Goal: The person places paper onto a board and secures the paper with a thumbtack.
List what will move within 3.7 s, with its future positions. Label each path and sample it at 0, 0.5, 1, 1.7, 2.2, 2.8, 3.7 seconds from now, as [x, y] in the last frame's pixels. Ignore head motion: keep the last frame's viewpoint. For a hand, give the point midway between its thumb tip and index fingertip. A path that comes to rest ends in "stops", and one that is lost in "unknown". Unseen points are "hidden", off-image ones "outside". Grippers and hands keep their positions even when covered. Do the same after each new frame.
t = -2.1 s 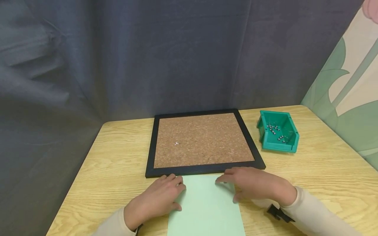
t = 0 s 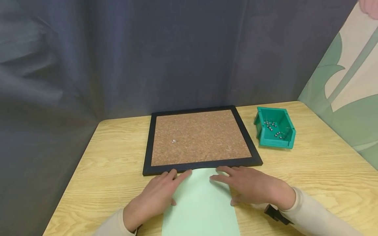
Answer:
light green paper sheet: [201, 205] [198, 200] [197, 195] [200, 187] [199, 172] [197, 166] [197, 163]
left hand: [189, 188] [182, 166] [181, 170] [179, 162] [173, 153] [171, 152] [170, 150]
right hand: [225, 192] [224, 186] [225, 175] [227, 157] [233, 141] [230, 153] [231, 159]

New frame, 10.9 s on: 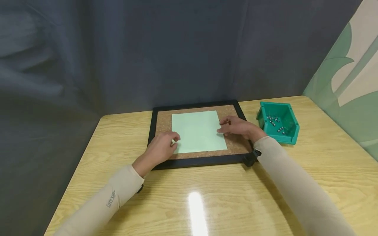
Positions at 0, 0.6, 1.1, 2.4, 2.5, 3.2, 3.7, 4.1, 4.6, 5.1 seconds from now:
left hand: [183, 142] [193, 163] [192, 165] [190, 156] [187, 155] [191, 167] [188, 163] [188, 163] [186, 163] [186, 161]
right hand: [223, 127] [222, 132] [224, 133] [217, 142] [218, 141] [217, 144] [213, 160] [220, 160] stops

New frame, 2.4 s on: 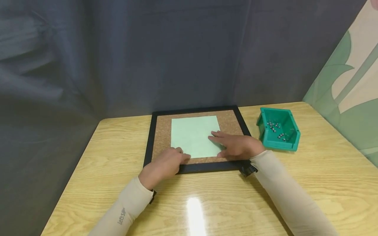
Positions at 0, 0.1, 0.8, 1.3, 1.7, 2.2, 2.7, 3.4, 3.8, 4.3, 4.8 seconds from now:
light green paper sheet: [197, 136] [197, 137] [196, 137] [197, 137] [197, 137] [196, 137] [197, 137] [197, 143] [197, 147] stops
black-framed cork board: [201, 136] [201, 136] [201, 136] [201, 136] [201, 136] [200, 137] [200, 137] [201, 144] [202, 148] stops
left hand: [190, 161] [186, 160] [190, 172] [187, 168] [188, 169] [185, 168] [185, 166] [186, 175] [186, 184] [191, 185] [183, 176]
right hand: [217, 147] [218, 147] [217, 149] [213, 165] [220, 165] [220, 165] [220, 166] [226, 177] [228, 183] [226, 185] [215, 162]

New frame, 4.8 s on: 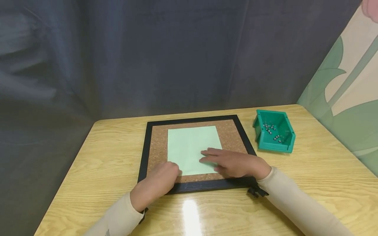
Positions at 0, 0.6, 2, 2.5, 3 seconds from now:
left hand: [180, 178] [183, 173] [187, 153] stops
right hand: [212, 164] [216, 160] [214, 159] [198, 148] [210, 146]

